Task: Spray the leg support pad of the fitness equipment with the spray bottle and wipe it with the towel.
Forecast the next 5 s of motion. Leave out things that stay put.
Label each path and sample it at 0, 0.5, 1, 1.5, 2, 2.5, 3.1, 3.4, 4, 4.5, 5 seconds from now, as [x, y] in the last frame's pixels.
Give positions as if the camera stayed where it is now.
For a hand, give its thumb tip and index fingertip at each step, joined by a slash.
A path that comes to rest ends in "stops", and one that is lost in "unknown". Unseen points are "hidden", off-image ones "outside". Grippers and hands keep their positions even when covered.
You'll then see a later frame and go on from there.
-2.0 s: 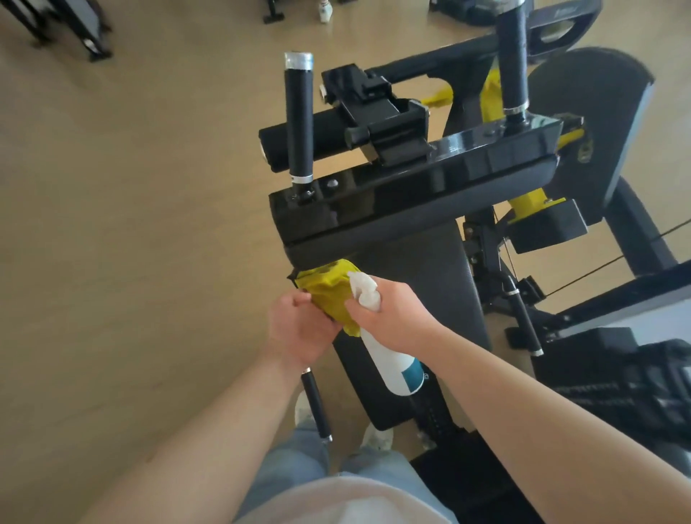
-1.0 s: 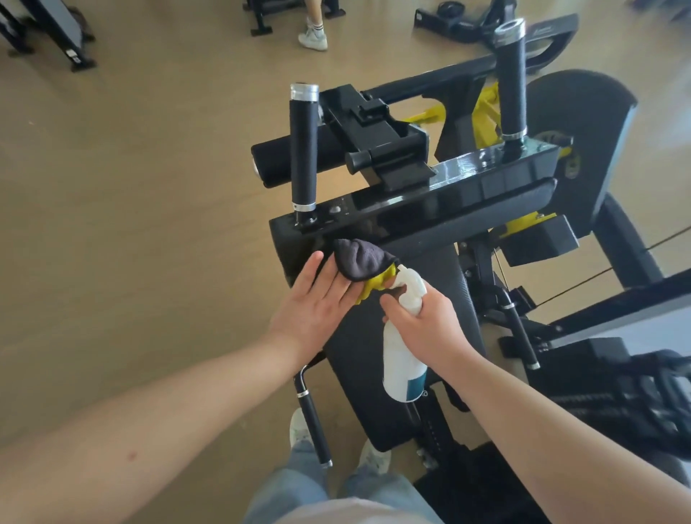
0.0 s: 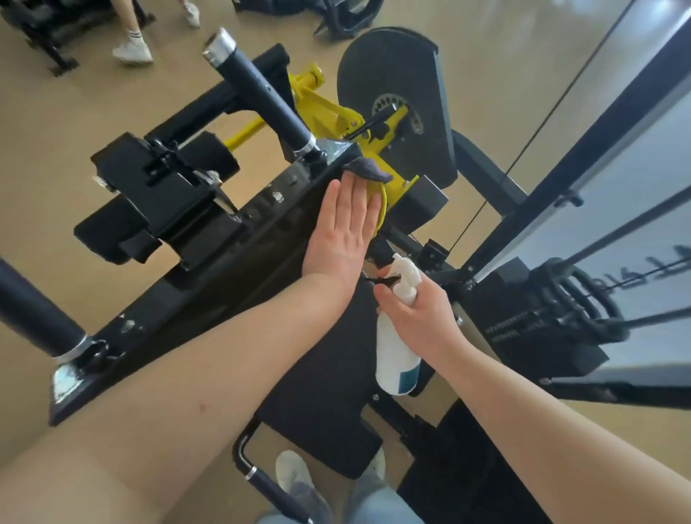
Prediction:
white spray bottle with teal label: [397, 337] [408, 353] [359, 404] [260, 482] [218, 505] [230, 496] [258, 484] [274, 469] [309, 415] [355, 394] [292, 430]
yellow and dark gray towel: [370, 184] [383, 205] [288, 303] [193, 391] [126, 450] [113, 459] [146, 440] [97, 405] [159, 350] [206, 320] [230, 378]
left hand: [345, 245]/[374, 185] [345, 252]/[378, 203] [246, 357]/[279, 302] [167, 456]/[194, 390] [129, 471]/[48, 467] [122, 463]/[59, 429] [185, 426]/[51, 406] [161, 426]/[137, 357] [230, 368]/[254, 295] [277, 301]/[284, 287] [204, 393]/[188, 359]
right hand: [376, 280]/[384, 281] [385, 294]/[396, 291] [325, 339]/[334, 337] [202, 441]/[197, 432] [164, 455]/[148, 447] [181, 460]/[157, 430] [211, 446]/[185, 402] [228, 432]/[209, 382] [273, 375]/[272, 334] [313, 358]/[309, 336] [242, 404]/[226, 348]

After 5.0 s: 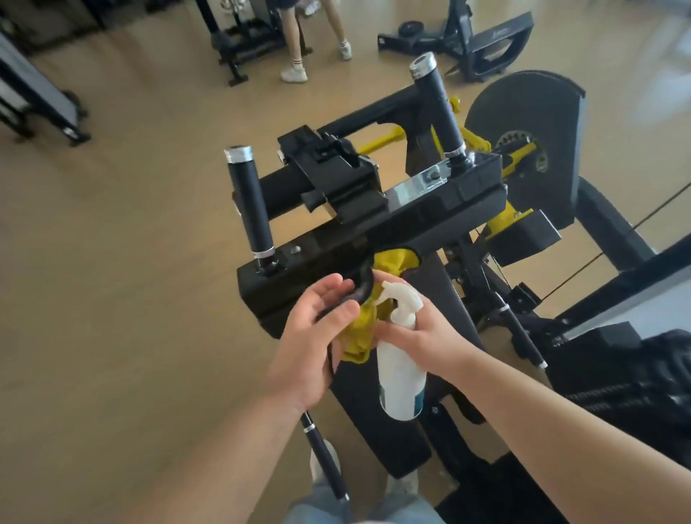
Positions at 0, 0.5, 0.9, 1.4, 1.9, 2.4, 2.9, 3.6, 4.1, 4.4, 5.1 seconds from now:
white spray bottle with teal label: [401, 359] [366, 378] [373, 397] [389, 399] [388, 398] [424, 380] [469, 358] [514, 338] [452, 356] [401, 384] [293, 403]
yellow and dark gray towel: [368, 300] [323, 340] [314, 344] [304, 342] [307, 333] [354, 305] [423, 267] [483, 234] [420, 274] [361, 307] [245, 355]
left hand: [360, 296]/[342, 277] [262, 330]/[298, 326] [246, 326]/[304, 315] [233, 347]/[298, 334] [233, 337]/[311, 315] [279, 305]/[362, 281] [377, 246]/[429, 257] [431, 220]/[481, 234] [351, 262]/[392, 269] [323, 308]/[339, 299] [218, 326]/[249, 327]
right hand: [367, 326]/[366, 281] [336, 332]/[348, 325] [328, 354]/[329, 347] [342, 362]/[343, 345] [345, 364]/[341, 347] [392, 348]/[383, 308] [445, 323]/[443, 284] [492, 304]/[495, 265] [423, 320]/[431, 285] [370, 351]/[374, 304] [266, 354]/[266, 347]

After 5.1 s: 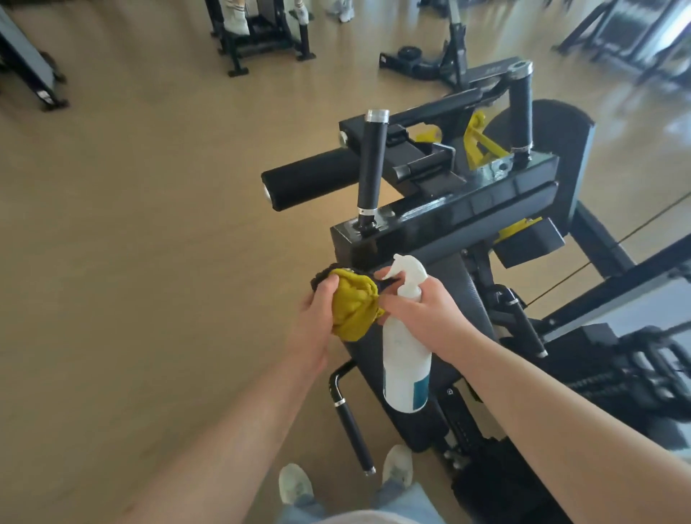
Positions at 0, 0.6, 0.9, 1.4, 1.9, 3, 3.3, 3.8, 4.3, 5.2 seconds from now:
white spray bottle with teal label: [406, 341] [407, 260] [409, 284] [430, 275] [430, 263] [470, 287] [530, 268] [560, 209] [571, 204] [582, 210]
yellow and dark gray towel: [352, 301] [340, 218] [337, 225] [384, 206] [391, 145] [464, 184] [507, 179] [491, 160] [497, 135] [514, 111]
left hand: [339, 269]/[348, 279] [290, 177]/[328, 181] [314, 216]/[321, 190] [390, 186]/[366, 186] [393, 132]/[392, 140] [469, 175]/[465, 192] [524, 191]/[514, 170] [505, 112]/[461, 136] [500, 137]/[486, 130] [530, 76]/[524, 82]
right hand: [378, 299]/[377, 293] [377, 186]/[392, 195] [371, 216]/[391, 220] [398, 210]/[418, 214] [399, 204]/[412, 202] [455, 226]/[459, 229] [515, 213]/[521, 213] [550, 142]/[555, 146] [555, 141]/[569, 146] [563, 155]/[576, 156]

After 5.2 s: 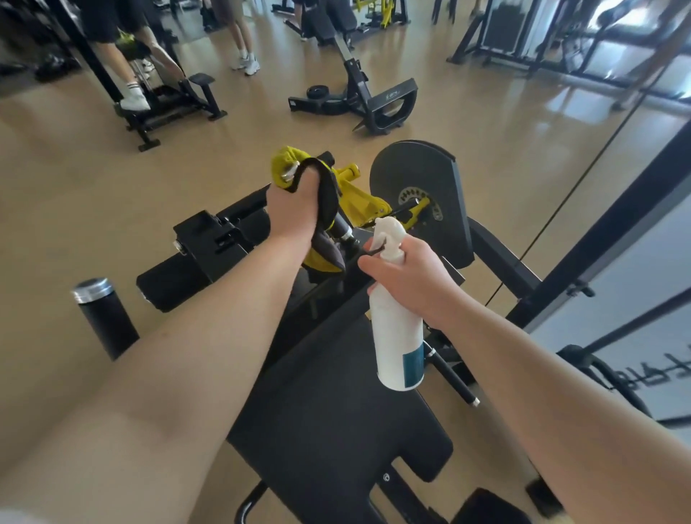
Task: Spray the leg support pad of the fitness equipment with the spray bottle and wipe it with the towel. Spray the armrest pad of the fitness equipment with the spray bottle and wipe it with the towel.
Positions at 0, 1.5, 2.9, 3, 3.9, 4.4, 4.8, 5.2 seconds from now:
white spray bottle with teal label: [396, 316] [317, 411] outside outside [109, 228] [156, 228] [167, 212] [189, 214]
yellow and dark gray towel: [313, 205] [240, 331] outside outside [97, 206] [164, 196] [198, 193] [222, 179]
left hand: [312, 170]/[313, 173] [239, 305]/[245, 313] outside outside [87, 200]/[110, 198] [161, 168]/[169, 182] [183, 200]/[208, 198] [228, 178]/[225, 180]
right hand: [361, 256]/[376, 252] [265, 349]/[276, 344] outside outside [107, 198]/[124, 214] [171, 204]/[176, 212] [186, 193]/[188, 196] [215, 196]/[222, 210]

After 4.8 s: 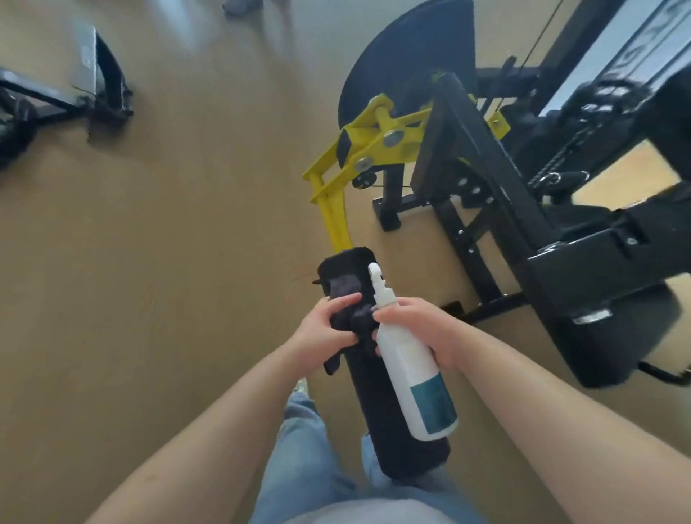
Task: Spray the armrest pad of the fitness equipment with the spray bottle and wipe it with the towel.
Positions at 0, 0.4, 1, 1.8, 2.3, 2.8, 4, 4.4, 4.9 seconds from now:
white spray bottle with teal label: [410, 361] [379, 338] [366, 350] [466, 514] outside outside [438, 451] [411, 396] [417, 407]
yellow and dark gray towel: [348, 310] [315, 268] [301, 248] [371, 332] [428, 412] [433, 444] [395, 337] [364, 270] [357, 265]
left hand: [357, 338]/[364, 297] [325, 257]/[322, 264] [301, 244]/[304, 246] [375, 318]/[373, 324] [436, 394]/[442, 387] [417, 421]/[431, 380] [408, 371]/[414, 363] [379, 283]/[383, 278] [378, 281]/[378, 282]
right hand: [374, 318]/[369, 322] [363, 285]/[374, 291] [357, 294]/[360, 303] [434, 442]/[428, 433] [463, 497]/[454, 486] [493, 494]/[485, 473] [425, 390]/[426, 389] [405, 343]/[404, 343] [411, 354]/[411, 353]

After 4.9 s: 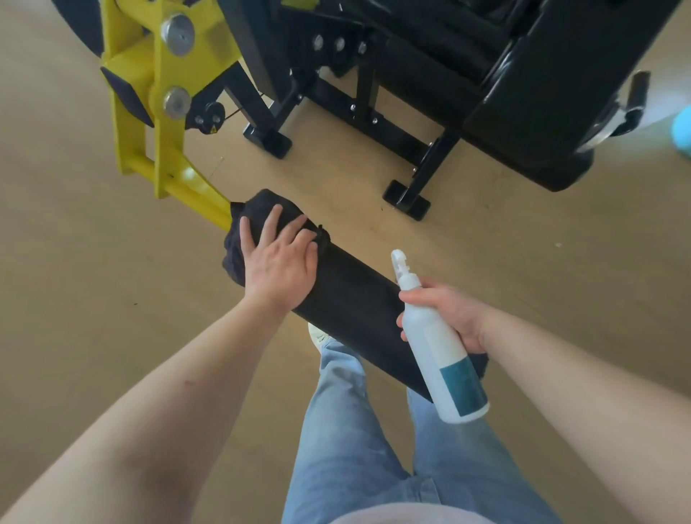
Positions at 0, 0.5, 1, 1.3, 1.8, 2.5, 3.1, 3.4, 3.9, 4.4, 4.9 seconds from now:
white spray bottle with teal label: [438, 346] [528, 365] [572, 376] [563, 370] [548, 391] [525, 371] [513, 355] [473, 328] [374, 320] [400, 331] [500, 385]
yellow and dark gray towel: [272, 238] [349, 291] [436, 334] [443, 345] [456, 375] [413, 352] [385, 353] [376, 360] [343, 359] [311, 352] [357, 364]
left hand: [309, 240]/[310, 238] [432, 316]/[426, 314] [488, 345]/[463, 315] [488, 351]/[466, 339] [447, 351]/[430, 356] [397, 337]/[390, 344] [374, 346]/[366, 345] [361, 347]/[361, 357] [322, 341]/[329, 348] [293, 341]/[285, 336] [346, 352]/[325, 336]
right hand: [398, 297]/[396, 292] [484, 319]/[477, 309] [523, 337]/[510, 323] [514, 330]/[503, 315] [490, 366]/[489, 366] [466, 347]/[466, 345] [449, 343]/[452, 330] [410, 316]/[405, 274] [310, 304]/[316, 289] [337, 307]/[339, 303] [433, 367]/[430, 357]

